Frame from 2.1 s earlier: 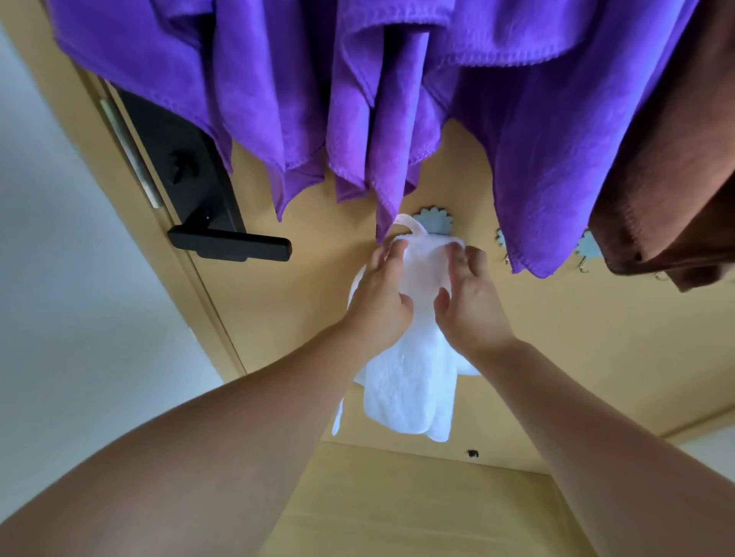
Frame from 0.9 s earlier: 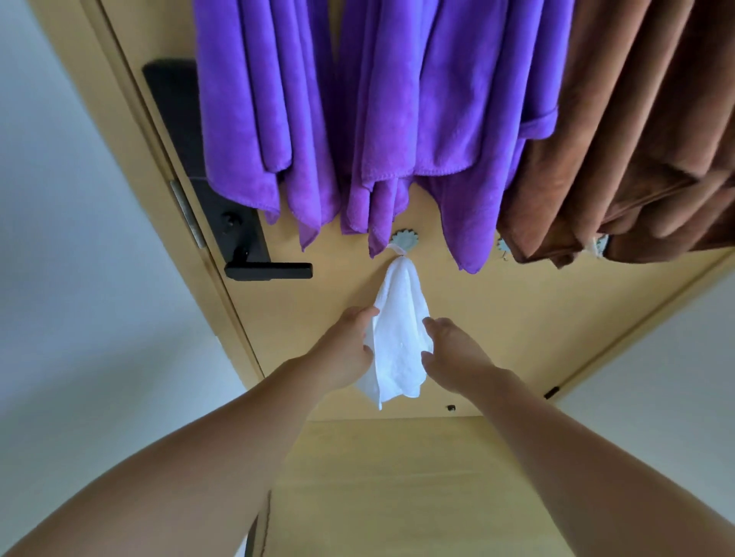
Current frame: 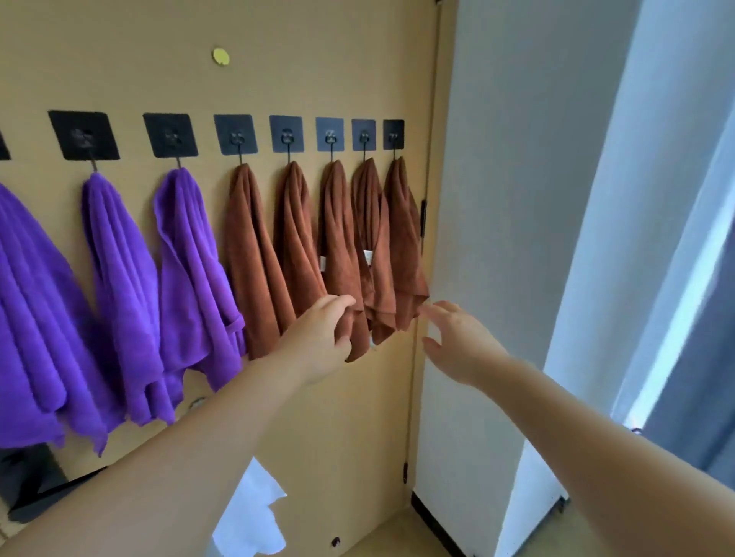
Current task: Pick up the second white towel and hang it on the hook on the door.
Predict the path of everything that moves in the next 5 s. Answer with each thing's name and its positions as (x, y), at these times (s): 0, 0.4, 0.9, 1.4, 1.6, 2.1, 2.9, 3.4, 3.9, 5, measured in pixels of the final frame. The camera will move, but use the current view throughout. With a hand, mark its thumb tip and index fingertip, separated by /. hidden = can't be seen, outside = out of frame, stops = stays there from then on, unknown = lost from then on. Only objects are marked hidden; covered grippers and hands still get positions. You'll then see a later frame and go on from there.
left hand: (347, 332)/(354, 295) (534, 303)/(540, 267) outside outside outside unknown
right hand: (424, 335)/(413, 306) (645, 318)/(639, 278) outside unknown

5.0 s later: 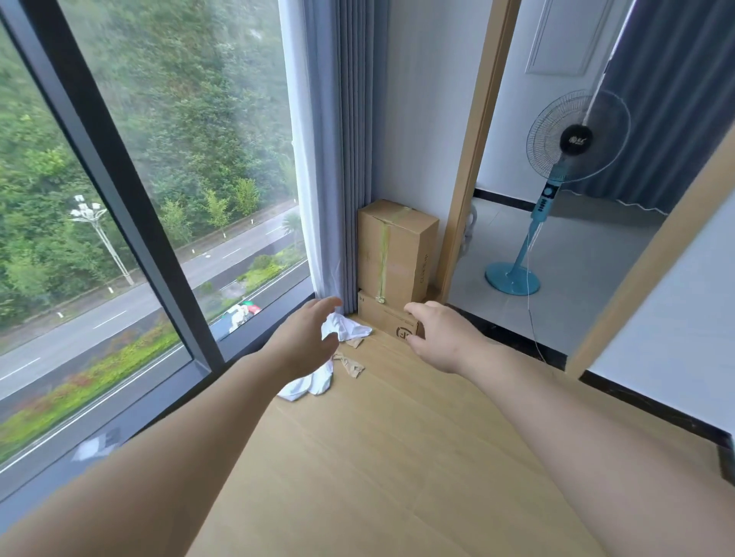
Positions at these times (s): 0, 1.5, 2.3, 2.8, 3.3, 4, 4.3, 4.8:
white towel: (345, 328) (345, 328) (345, 328) (345, 328) (345, 328) (320, 334) (320, 320) (316, 273)
left hand: (332, 330)/(339, 295) (332, 239)/(331, 228) (313, 253)/(311, 250) (329, 288)/(325, 286) (332, 335)/(329, 332) (335, 348)/(331, 346) (333, 329)/(329, 327) (328, 270)/(311, 269)
right hand: (408, 333)/(405, 312) (370, 226)/(368, 226) (349, 243)/(344, 244) (361, 277)/(358, 281) (358, 317)/(356, 320) (352, 323)/(354, 325) (343, 307)/(346, 310) (311, 261)/(312, 262)

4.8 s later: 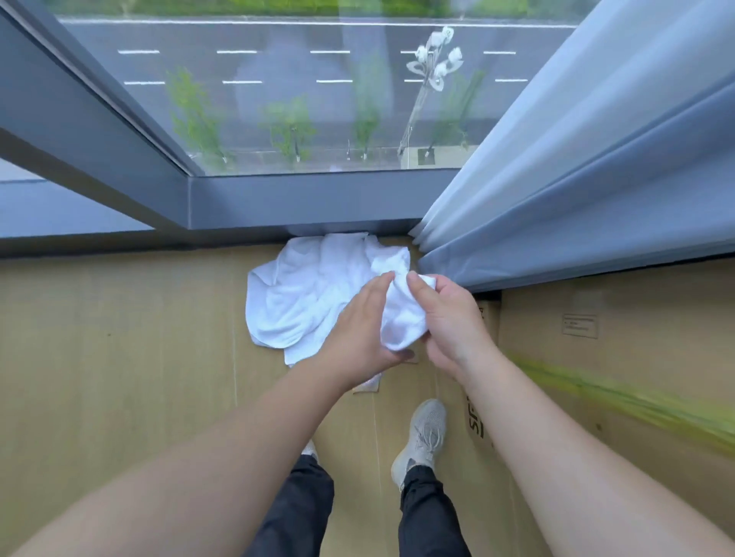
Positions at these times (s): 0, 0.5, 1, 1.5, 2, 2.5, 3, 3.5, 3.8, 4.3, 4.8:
white towel: (396, 301) (314, 247) hidden hidden hidden hidden hidden hidden hidden hidden hidden

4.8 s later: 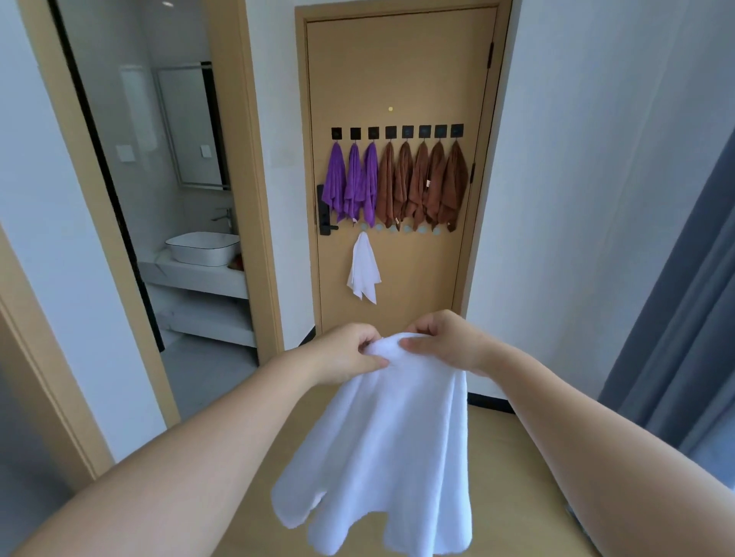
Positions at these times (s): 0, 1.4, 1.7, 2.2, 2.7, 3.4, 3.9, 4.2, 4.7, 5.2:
white towel: (390, 442) (358, 249) (351, 239) (367, 232) (367, 221) (358, 231) (366, 238) (368, 238) (370, 240) (368, 246)
left hand: (387, 359)/(378, 359) (352, 244)/(352, 248) (342, 241)/(344, 244) (350, 230)/(352, 232) (355, 227)/(358, 227) (353, 241)/(361, 238) (363, 250)/(369, 239) (367, 245)/(369, 233) (370, 246)/(373, 233) (367, 258)/(374, 249)
right hand: (402, 341)/(406, 353) (378, 244)/(376, 245) (373, 239)/(372, 242) (380, 229)/(379, 232) (393, 229)/(386, 230) (376, 244)/(375, 242) (381, 249)/(381, 242) (382, 243)/(382, 234) (383, 242)/(383, 234) (372, 248)/(380, 238)

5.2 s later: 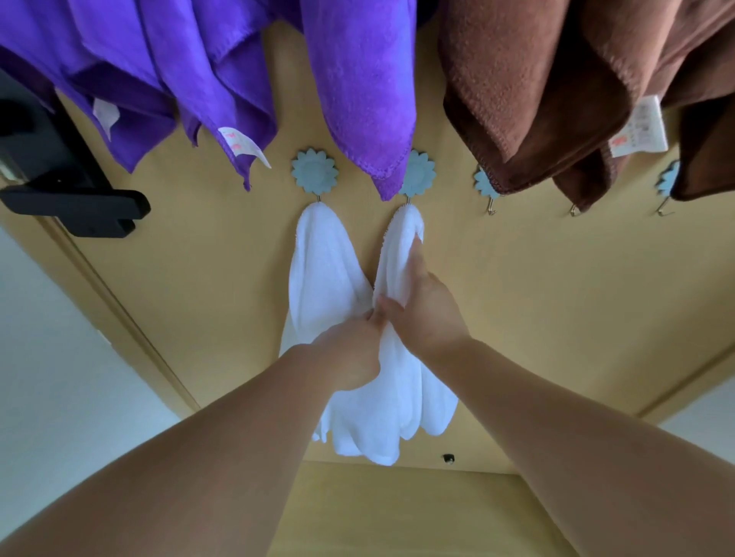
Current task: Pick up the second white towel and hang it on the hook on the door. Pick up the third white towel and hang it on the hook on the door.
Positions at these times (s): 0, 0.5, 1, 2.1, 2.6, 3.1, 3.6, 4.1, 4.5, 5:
left hand: (361, 348)/(385, 288) (336, 367)/(368, 314) (221, 77)/(346, 38) unknown
right hand: (382, 294)/(414, 231) (414, 316)/(422, 286) (698, 37)/(640, 85) unknown

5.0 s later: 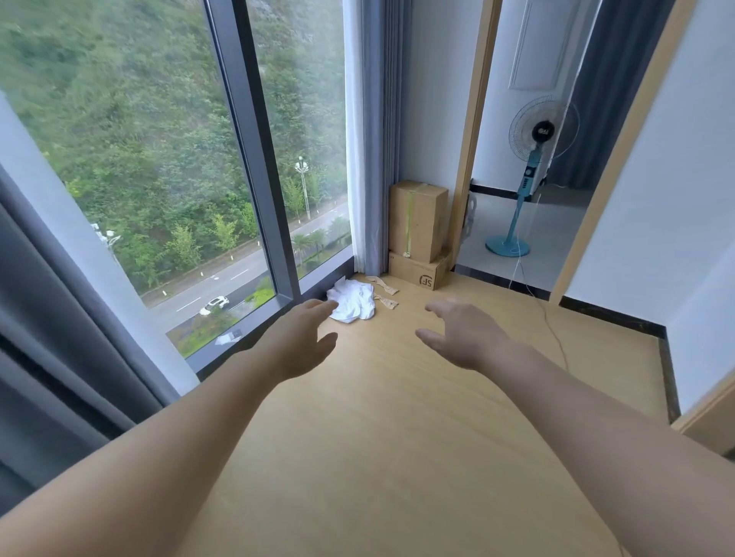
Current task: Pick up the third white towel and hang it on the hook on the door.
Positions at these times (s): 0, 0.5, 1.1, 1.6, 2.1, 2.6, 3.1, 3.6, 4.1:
left hand: (335, 329)/(336, 296) (357, 287)/(354, 265) (365, 248)/(361, 235) (332, 225)/(335, 220) (333, 221)/(334, 217) (346, 213)/(345, 210) (333, 212)/(332, 213) (327, 215)/(327, 218) (336, 237)/(334, 238)
right hand: (416, 327)/(424, 301) (426, 279)/(429, 265) (419, 237)/(418, 232) (374, 220)/(377, 219) (368, 219)/(370, 220) (376, 214)/(376, 215) (361, 210)/(361, 213) (351, 214)/(351, 216) (355, 236)/(354, 240)

